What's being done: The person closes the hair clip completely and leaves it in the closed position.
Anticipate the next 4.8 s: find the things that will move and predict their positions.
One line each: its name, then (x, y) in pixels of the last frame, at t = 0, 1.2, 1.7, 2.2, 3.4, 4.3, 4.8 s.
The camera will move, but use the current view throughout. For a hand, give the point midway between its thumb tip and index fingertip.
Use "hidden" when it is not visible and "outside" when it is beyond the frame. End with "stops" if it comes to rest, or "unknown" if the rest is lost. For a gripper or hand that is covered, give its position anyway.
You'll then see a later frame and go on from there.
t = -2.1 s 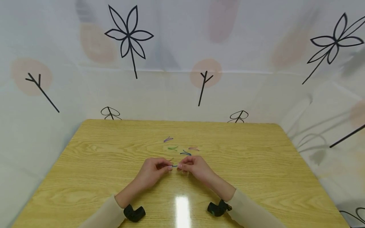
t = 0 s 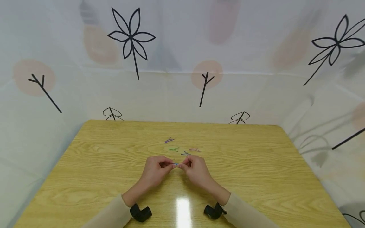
blue snap hair clip: (177, 165) (177, 164) (179, 167) (180, 175) (178, 179) stops
left hand: (180, 166) (181, 166) (182, 169) (183, 177) (180, 180) (172, 166) (171, 160)
right hand: (185, 168) (184, 166) (187, 167) (188, 175) (187, 181) (189, 166) (184, 160)

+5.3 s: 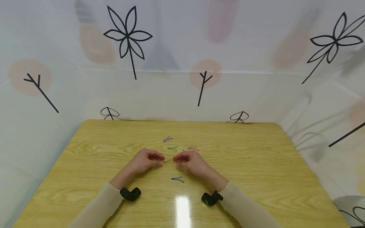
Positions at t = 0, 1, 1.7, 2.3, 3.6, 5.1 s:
right hand: (180, 163) (180, 162) (180, 162) (179, 159) (179, 158) (182, 155)

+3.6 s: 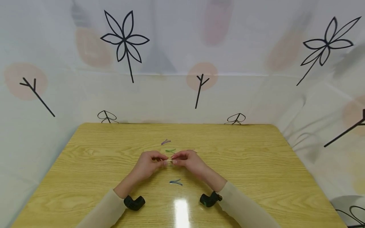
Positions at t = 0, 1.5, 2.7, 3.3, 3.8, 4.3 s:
pale yellow snap hair clip: (169, 160) (171, 159) (171, 161) (172, 161) (174, 167) (174, 172)
left hand: (173, 162) (173, 162) (174, 162) (175, 163) (176, 169) (177, 175)
right hand: (176, 160) (180, 158) (179, 161) (180, 162) (182, 168) (182, 173)

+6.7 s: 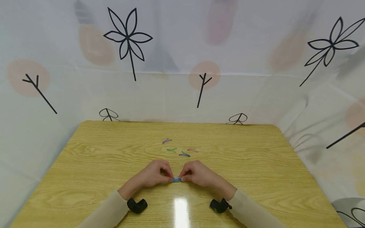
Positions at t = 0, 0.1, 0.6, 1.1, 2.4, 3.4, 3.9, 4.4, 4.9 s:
left hand: (177, 181) (178, 181) (178, 179) (179, 160) (185, 159) (186, 155) (186, 159) stops
right hand: (185, 180) (184, 181) (185, 178) (194, 160) (194, 158) (192, 157) stops

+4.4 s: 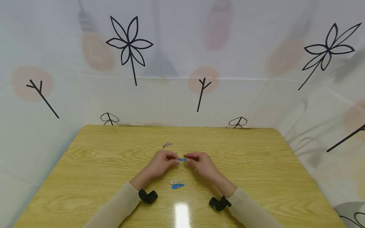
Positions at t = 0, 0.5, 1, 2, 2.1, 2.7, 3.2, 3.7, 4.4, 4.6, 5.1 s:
blue snap hair clip: (182, 160) (182, 160) (181, 161) (180, 162) (180, 163) (176, 172) (175, 174) stops
left hand: (184, 161) (184, 162) (183, 162) (182, 163) (181, 163) (177, 173) (177, 174) (176, 173) (172, 159) (169, 154) (171, 153)
right hand: (190, 159) (190, 161) (190, 162) (187, 164) (187, 163) (184, 171) (183, 173) (184, 171) (186, 160) (185, 157) (181, 157)

